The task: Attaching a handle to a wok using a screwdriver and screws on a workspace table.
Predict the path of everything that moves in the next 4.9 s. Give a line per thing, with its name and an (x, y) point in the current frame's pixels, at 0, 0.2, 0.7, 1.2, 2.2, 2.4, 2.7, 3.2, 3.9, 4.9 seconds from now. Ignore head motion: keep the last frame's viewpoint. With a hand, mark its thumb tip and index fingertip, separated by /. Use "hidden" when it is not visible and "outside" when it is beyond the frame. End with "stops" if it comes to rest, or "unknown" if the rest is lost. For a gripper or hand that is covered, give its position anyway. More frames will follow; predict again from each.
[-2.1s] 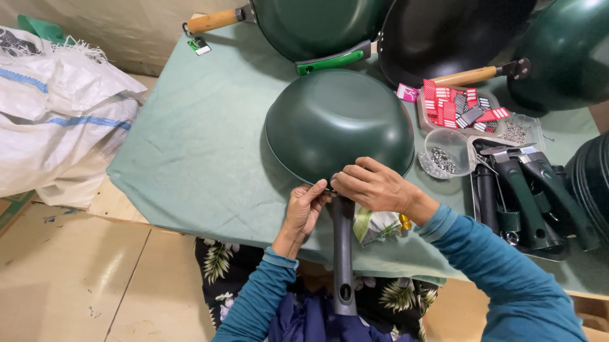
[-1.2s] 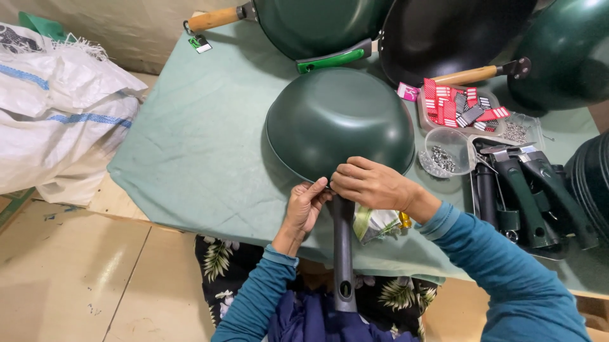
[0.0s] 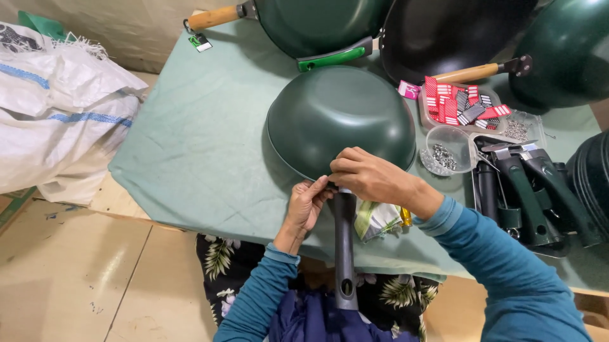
right hand: (332, 180)/(336, 182) (332, 181)/(335, 181) (330, 182)/(337, 181) (331, 184)/(339, 181) (335, 180)/(343, 178) (331, 179)/(340, 180) (331, 182)/(340, 184) (329, 181)/(340, 182) (329, 181)/(340, 182) (352, 178)/(336, 177)

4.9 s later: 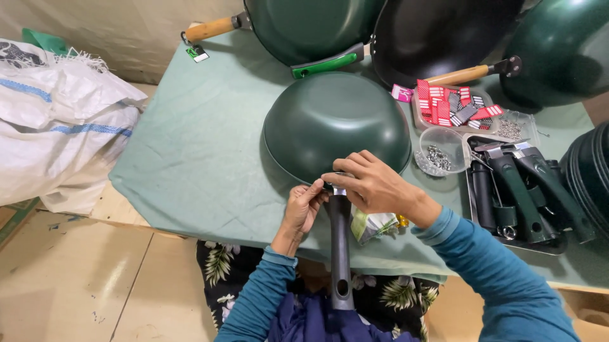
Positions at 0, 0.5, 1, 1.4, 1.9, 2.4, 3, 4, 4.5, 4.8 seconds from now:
green wok with dark handle: (337, 132) (337, 132) (336, 133) (337, 133) (337, 133) (335, 133) (332, 146) (336, 155) (338, 137) (325, 112)
left hand: (320, 182)/(324, 191) (319, 183)/(324, 190) (319, 183)/(325, 189) (318, 182)/(323, 190) (319, 182)/(323, 190) (319, 181)/(320, 191) (303, 193)/(305, 205) (268, 193)/(253, 154) (244, 172)/(248, 183) (245, 157)/(246, 153)
right hand: (345, 180)/(329, 180) (352, 179)/(349, 189) (353, 180)/(349, 191) (354, 175)/(332, 181) (326, 182)/(333, 185) (327, 180)/(334, 185) (386, 193)/(406, 161) (414, 163)/(420, 142) (400, 156)/(403, 158) (407, 150)/(411, 139)

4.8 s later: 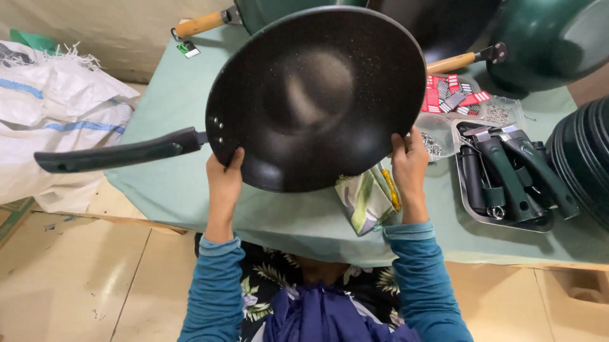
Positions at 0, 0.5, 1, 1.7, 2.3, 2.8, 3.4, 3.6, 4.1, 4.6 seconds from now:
green wok with dark handle: (316, 100) (299, 103) (315, 132) (330, 144) (338, 146) (344, 151) (344, 153) (347, 153) stops
green patterned cloth: (365, 199) (357, 194) (433, 194) (449, 187) (453, 172) stops
yellow-handled screwdriver: (387, 178) (387, 178) (387, 178) (387, 178) (447, 167) (533, 168) (379, 117) (333, 108) (300, 79) (307, 76)
left hand: (239, 146)/(240, 143) (249, 153)/(241, 148) (259, 171)/(253, 173) (269, 169)/(265, 174) (274, 163)/(272, 167) (278, 152)/(276, 168) (260, 142)/(260, 135) (266, 135)/(265, 135) stops
right hand: (397, 135)/(401, 125) (349, 207)/(367, 167) (443, 210)/(441, 180) (466, 193)/(471, 164) (392, 204)/(396, 191) (504, 240)/(502, 221) (386, 157)/(381, 137) (352, 138)/(346, 122) (343, 126)/(336, 112) (344, 130)/(336, 115)

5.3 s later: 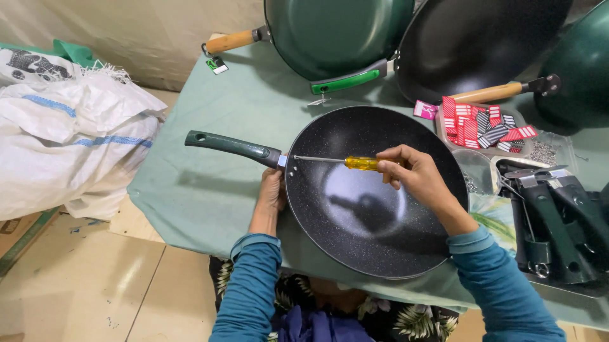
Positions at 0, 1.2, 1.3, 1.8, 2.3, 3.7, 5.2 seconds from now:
right hand: (379, 166)/(378, 159) (391, 173)/(392, 167) (389, 176)/(392, 158) (394, 174)/(395, 158) (396, 171)/(396, 157) (395, 169)/(392, 163) (395, 172)/(393, 155)

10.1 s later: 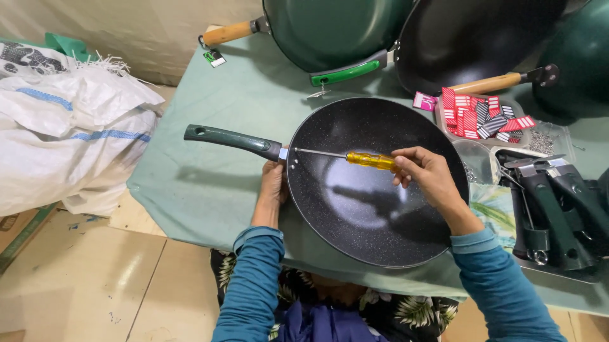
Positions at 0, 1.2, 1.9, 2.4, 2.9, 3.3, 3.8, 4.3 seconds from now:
right hand: (395, 160)/(392, 153) (392, 168)/(390, 161) (393, 171)/(389, 152) (395, 171)/(396, 154) (397, 169)/(395, 161) (397, 171)/(396, 160) stops

